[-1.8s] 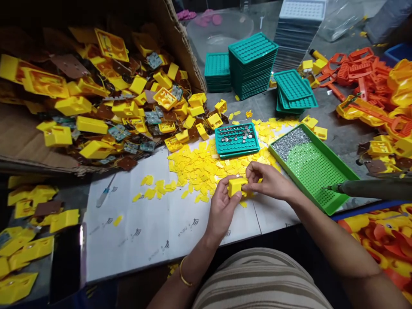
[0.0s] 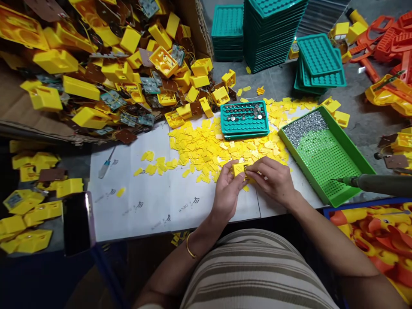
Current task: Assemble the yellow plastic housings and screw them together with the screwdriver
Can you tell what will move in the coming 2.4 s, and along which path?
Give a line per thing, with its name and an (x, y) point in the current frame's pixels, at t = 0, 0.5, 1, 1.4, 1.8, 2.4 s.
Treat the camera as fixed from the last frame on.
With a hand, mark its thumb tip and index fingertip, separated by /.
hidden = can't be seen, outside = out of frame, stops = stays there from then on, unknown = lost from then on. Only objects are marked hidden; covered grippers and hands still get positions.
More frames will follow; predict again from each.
yellow plastic housing: (240, 171) (242, 174) (228, 178) (234, 180) (241, 182) (249, 182)
left hand: (246, 172)/(238, 163) (247, 180)/(241, 168) (231, 175)/(224, 170) (236, 177)/(234, 171) (242, 180)/(241, 172) (248, 183)/(246, 175)
right hand: (249, 172)/(246, 173) (245, 178)/(249, 168) (260, 172)/(257, 171) (251, 181)/(247, 177) (259, 181)/(259, 172) (251, 180)/(252, 179)

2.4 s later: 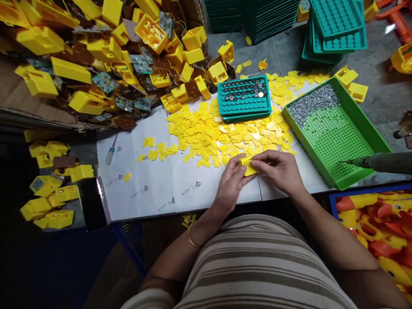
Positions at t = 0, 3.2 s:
yellow plastic housing: (248, 165) (298, 165)
electric screwdriver: (388, 162) outside
small yellow battery cover: (250, 162) (302, 164)
left hand: (247, 165)/(246, 158) (308, 161)/(305, 160)
right hand: (251, 162)/(251, 162) outside

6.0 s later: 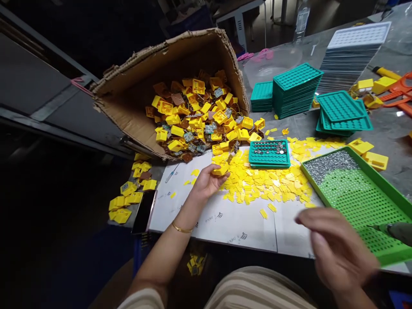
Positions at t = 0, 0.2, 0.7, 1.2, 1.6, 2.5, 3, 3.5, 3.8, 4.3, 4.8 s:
yellow plastic housing with wired circuit board: (220, 169) (220, 181) (206, 188) (214, 198) (260, 219) (268, 221) (274, 222) (276, 220) (274, 221) (273, 228) (272, 239)
left hand: (221, 169)/(225, 164) (219, 183)/(226, 173) (206, 189)/(214, 177) (210, 194)/(221, 188) (256, 212)/(265, 213) (264, 212)/(273, 214) (270, 218)/(276, 215) (280, 226)/(279, 209) (281, 229)/(278, 213) (282, 236)/(277, 223) (284, 232)/(282, 237)
right hand: (294, 223)/(289, 215) (251, 186)/(246, 175) (236, 166)/(230, 161) (235, 196)/(234, 192) (289, 218)/(286, 214) (303, 228)/(293, 221) (298, 225)/(295, 222) (283, 229)/(282, 228) (278, 231)/(281, 230) (292, 220)/(290, 204) (282, 217)/(276, 222)

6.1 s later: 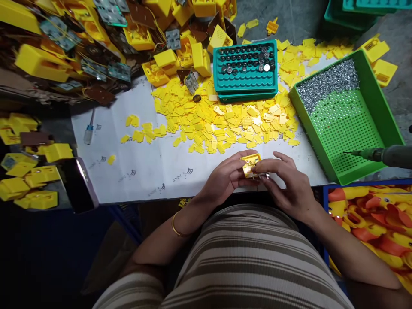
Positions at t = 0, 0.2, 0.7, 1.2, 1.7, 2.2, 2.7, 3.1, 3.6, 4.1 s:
yellow plastic housing with wired circuit board: (251, 165) (252, 166) (255, 168) (257, 172) (255, 172) (253, 172) (251, 176) (254, 179) (250, 176) (251, 176)
left hand: (249, 161)/(257, 154) (250, 161)/(258, 153) (259, 170)/(261, 158) (256, 179)/(263, 160) (256, 182)/(261, 159) (256, 179)/(259, 159) (256, 188)/(259, 165) (260, 193)/(264, 170) (256, 184)/(259, 165) (259, 181)/(261, 163)
right hand: (264, 179)/(257, 175) (264, 184)/(256, 183) (262, 197)/(252, 196) (268, 189)/(258, 180) (274, 191)/(262, 189) (269, 197)/(265, 187) (271, 195)/(263, 193) (268, 190)/(254, 189) (260, 179)/(256, 183) (262, 176)/(251, 173)

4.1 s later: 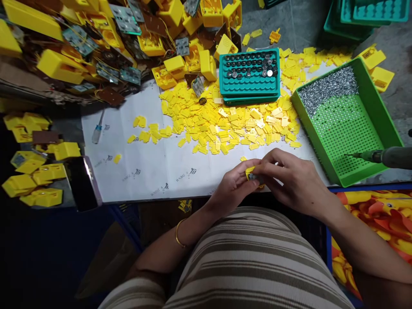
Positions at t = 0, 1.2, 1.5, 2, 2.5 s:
yellow plastic housing with wired circuit board: (254, 175) (264, 172) (258, 167) (257, 165) (283, 157)
electric screwdriver: (393, 157) (393, 157) (393, 157) (393, 157) outside
left hand: (262, 180)/(264, 164) (266, 174)/(264, 153) (263, 169)/(261, 152) (263, 164)/(260, 152) (285, 157)/(282, 147)
right hand: (264, 175)/(254, 173) (261, 168)/(258, 165) (263, 169)/(258, 164) (263, 164)/(258, 162) (395, 164)/(408, 132)

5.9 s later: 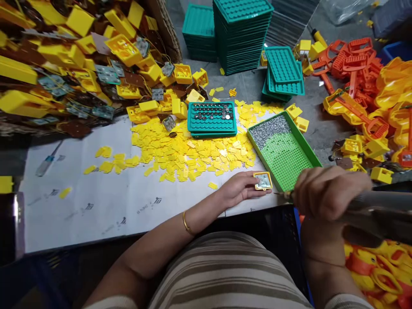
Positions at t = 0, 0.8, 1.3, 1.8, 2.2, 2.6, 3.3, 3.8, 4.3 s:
yellow plastic housing with wired circuit board: (262, 180) (221, 187) (194, 185) (198, 181) (195, 176) (191, 167) (194, 163) (195, 164) (191, 161)
silver button battery: hidden hidden hidden hidden hidden (216, 118) (199, 161) (197, 159) (195, 158)
left hand: (262, 180)/(267, 175) (217, 184)/(225, 179) (197, 193)/(201, 180) (200, 189)/(204, 172) (196, 184)/(196, 161) (197, 176)/(196, 155) (204, 172)/(197, 153) (204, 173)/(200, 154) (197, 169)/(194, 153)

